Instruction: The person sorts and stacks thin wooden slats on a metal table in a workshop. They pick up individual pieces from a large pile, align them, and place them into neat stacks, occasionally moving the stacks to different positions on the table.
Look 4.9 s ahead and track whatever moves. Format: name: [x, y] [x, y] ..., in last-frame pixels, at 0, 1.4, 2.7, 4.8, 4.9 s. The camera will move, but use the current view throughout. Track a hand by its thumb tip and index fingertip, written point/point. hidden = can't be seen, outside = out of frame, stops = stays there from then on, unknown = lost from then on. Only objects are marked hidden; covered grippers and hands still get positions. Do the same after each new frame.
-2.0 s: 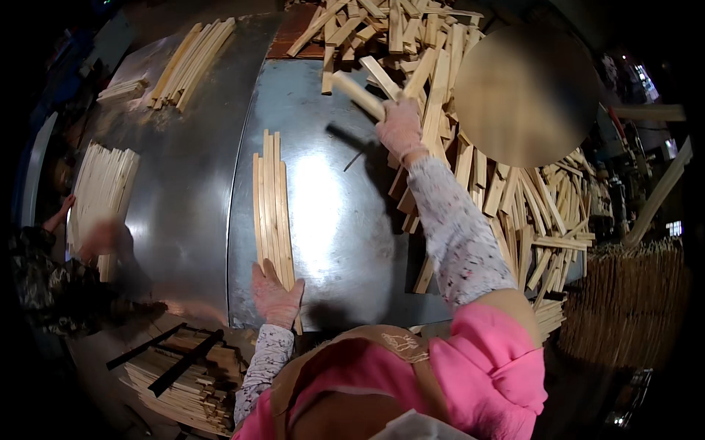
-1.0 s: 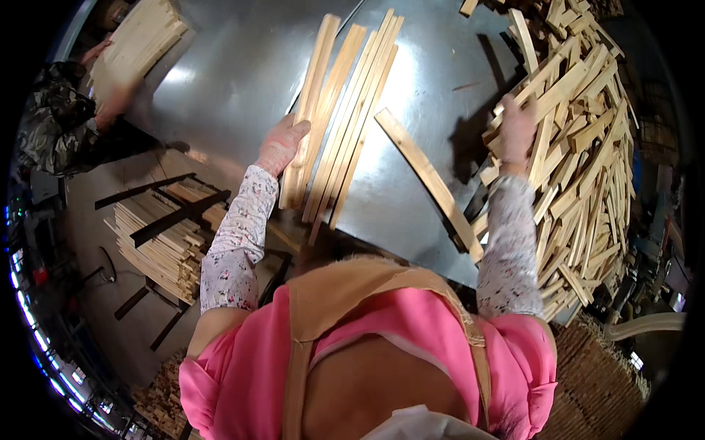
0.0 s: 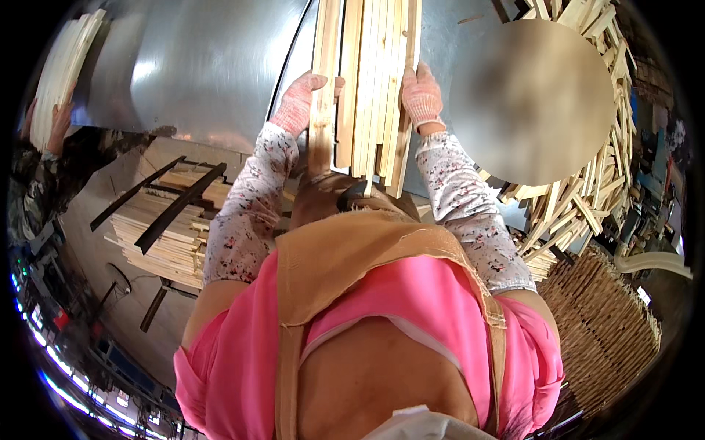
stack of curved wooden slats: [372, 88] [263, 32] [250, 44] [226, 58] [232, 56]
curved pale wooden slat: hidden [576, 27] [152, 86] stops
left hand: [322, 77]/[331, 75] [367, 52]/[350, 14] [246, 89]/[214, 65] [268, 117]/[247, 83] [263, 115]/[243, 84]
right hand: [407, 65]/[419, 64] [539, 77]/[551, 61] [298, 107]/[303, 85] [288, 74]/[320, 47] [279, 77]/[310, 50]

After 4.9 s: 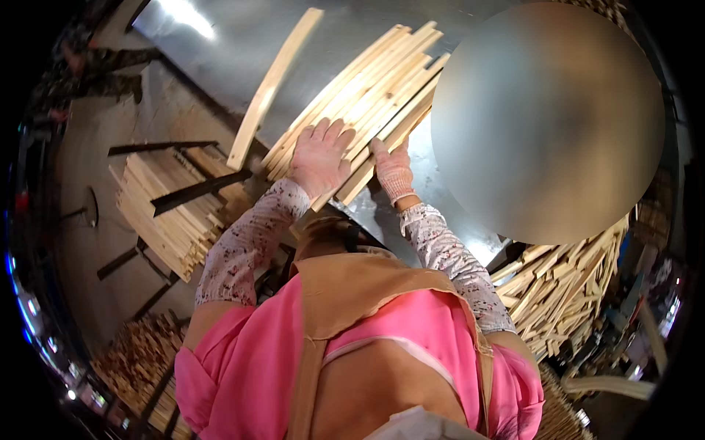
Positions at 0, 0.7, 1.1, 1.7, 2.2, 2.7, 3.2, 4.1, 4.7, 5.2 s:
flat wooden slat: hidden hidden hidden [555, 211] [461, 192] [410, 141] [420, 127] hidden hidden hidden
long wooden slat: hidden hidden [562, 224] [551, 237] [473, 198] [435, 152] [433, 134] [301, 31] [302, 43] [302, 43]
narrow bundle of wooden slats: hidden hidden hidden hidden hidden hidden hidden hidden [615, 171] [552, 183]
left hand: [350, 169]/[345, 131] [226, 115]/[226, 114] [342, 92]/[332, 67] [532, 224]/[521, 212] [344, 195]/[335, 170] [408, 170]/[410, 161] [425, 165]/[414, 150] [268, 74]/[267, 73] [379, 53]/[371, 31] [513, 201]/[512, 184]
right hand: [376, 144]/[404, 133] [443, 197]/[452, 186] [528, 223]/[545, 239] [510, 255]/[518, 246] [439, 280]/[455, 254] [423, 198]/[414, 195] [397, 197]/[425, 173] [421, 164]/[430, 152] [594, 181]/[582, 179] [488, 204]/[491, 199]

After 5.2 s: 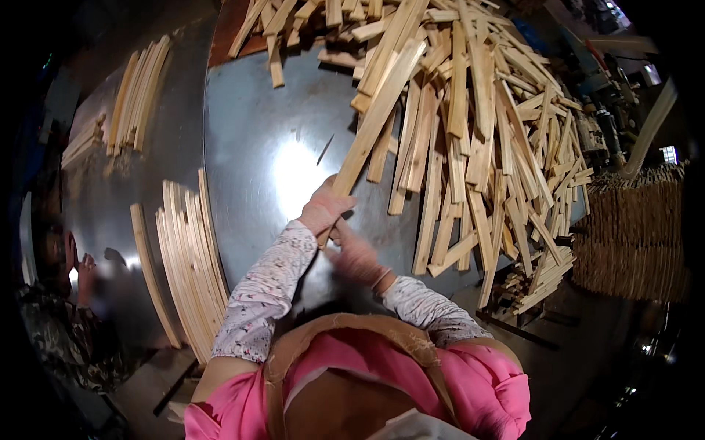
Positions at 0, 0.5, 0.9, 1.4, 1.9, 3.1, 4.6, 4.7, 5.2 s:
narrow bundle of wooden slats: [370, 132] [301, 218] [303, 212] [320, 232] [287, 239] [296, 197] [241, 259] stops
knotty wooden slat: hidden hidden [343, 176] [341, 213] [337, 215] hidden hidden hidden hidden
left hand: [352, 199]/[343, 181] [303, 273]/[312, 257] [308, 256]/[308, 243] [329, 264]/[335, 263] [303, 282]/[302, 269] [299, 249]/[282, 232] [272, 310]/[241, 301] [273, 310]/[242, 301] [277, 311]/[250, 302]
right hand: [332, 232]/[338, 220] [352, 80]/[399, 82] [323, 250]/[324, 241] [417, 150]/[436, 133] [353, 250]/[366, 223] [317, 219]/[312, 215] [340, 285]/[334, 276] [339, 282]/[337, 269] [391, 95]/[406, 74]

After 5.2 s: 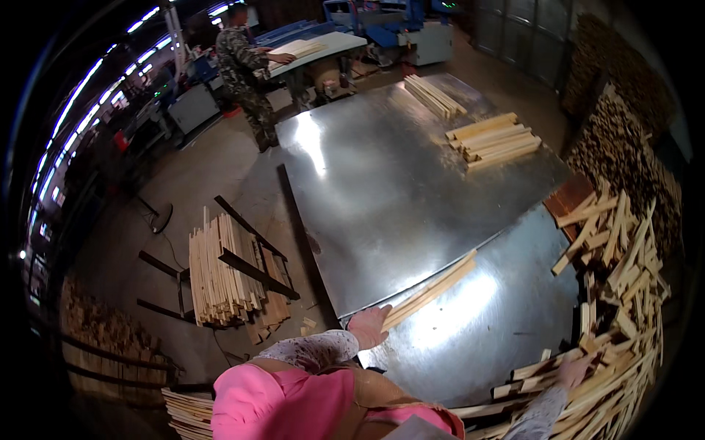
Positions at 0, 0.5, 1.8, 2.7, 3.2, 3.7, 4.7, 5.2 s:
narrow bundle of wooden slats: [424, 294] [427, 295] [439, 298] [445, 332] [452, 329] [504, 308] [532, 300] [427, 333]
left hand: [385, 335]/[385, 309] [389, 333]/[390, 309] [407, 334]/[414, 303] [426, 339]/[429, 333] [462, 336]/[463, 302] [486, 299]/[476, 277] [521, 291]/[533, 254] [431, 330]/[430, 318]
right hand: [576, 345]/[593, 344] [554, 388]/[569, 384] [433, 352]/[432, 344] [430, 351]/[450, 346] [445, 349]/[449, 343] [484, 331]/[513, 323] [502, 269]/[533, 252] [428, 341]/[432, 337]

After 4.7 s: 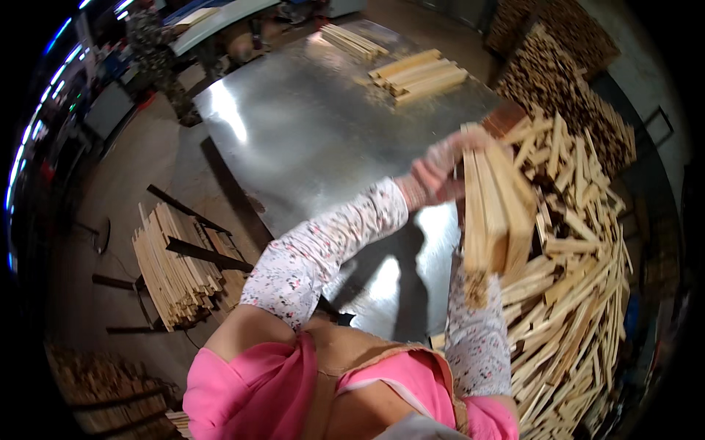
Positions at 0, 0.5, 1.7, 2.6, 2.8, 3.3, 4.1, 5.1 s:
narrow bundle of wooden slats: [493, 209] [393, 264] [364, 209] [335, 179] [321, 150] [338, 137] [359, 182] [319, 187]
left hand: [483, 200]/[486, 165] [397, 260]/[392, 249] [340, 239]/[341, 215] [324, 207]/[315, 190] [310, 129]/[338, 143] [328, 125]/[356, 131] [351, 224]/[341, 196] [514, 276]/[518, 256]
right hand: [457, 185]/[484, 166] [396, 272]/[398, 268] [390, 246]/[417, 240] [333, 221]/[341, 210] [377, 192]/[371, 193] [373, 219]/[374, 217] [328, 245]/[341, 239] [555, 319]/[570, 302]

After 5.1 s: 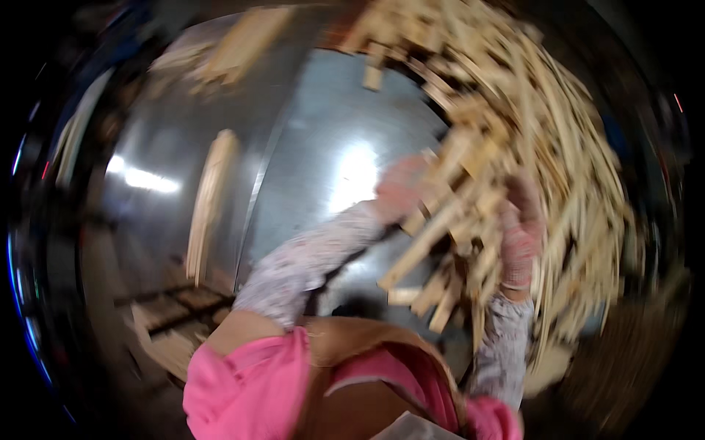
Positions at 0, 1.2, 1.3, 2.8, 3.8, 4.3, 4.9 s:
narrow bundle of wooden slats: [210, 203] [210, 203] [210, 203] [210, 203] [153, 167] [134, 159] [76, 160]
wooden slat with a dark knot: hidden [241, 171] [234, 169] [151, 208] [117, 182] [102, 163] [93, 144]
thin curved wooden slat: hidden [318, 147] [313, 149] [251, 204] hidden hidden hidden
left hand: [431, 184]/[426, 159] [245, 237]/[244, 223] [238, 236]/[238, 222] [159, 243]/[166, 244] [122, 214]/[126, 209] [102, 194]/[106, 189] [87, 174]/[90, 167]
right hand: [495, 220]/[509, 187] [319, 154]/[316, 167] [312, 156]/[310, 168] [247, 212]/[254, 210] [184, 176]/[195, 154] [164, 173]/[171, 153] [93, 154]/[102, 146]

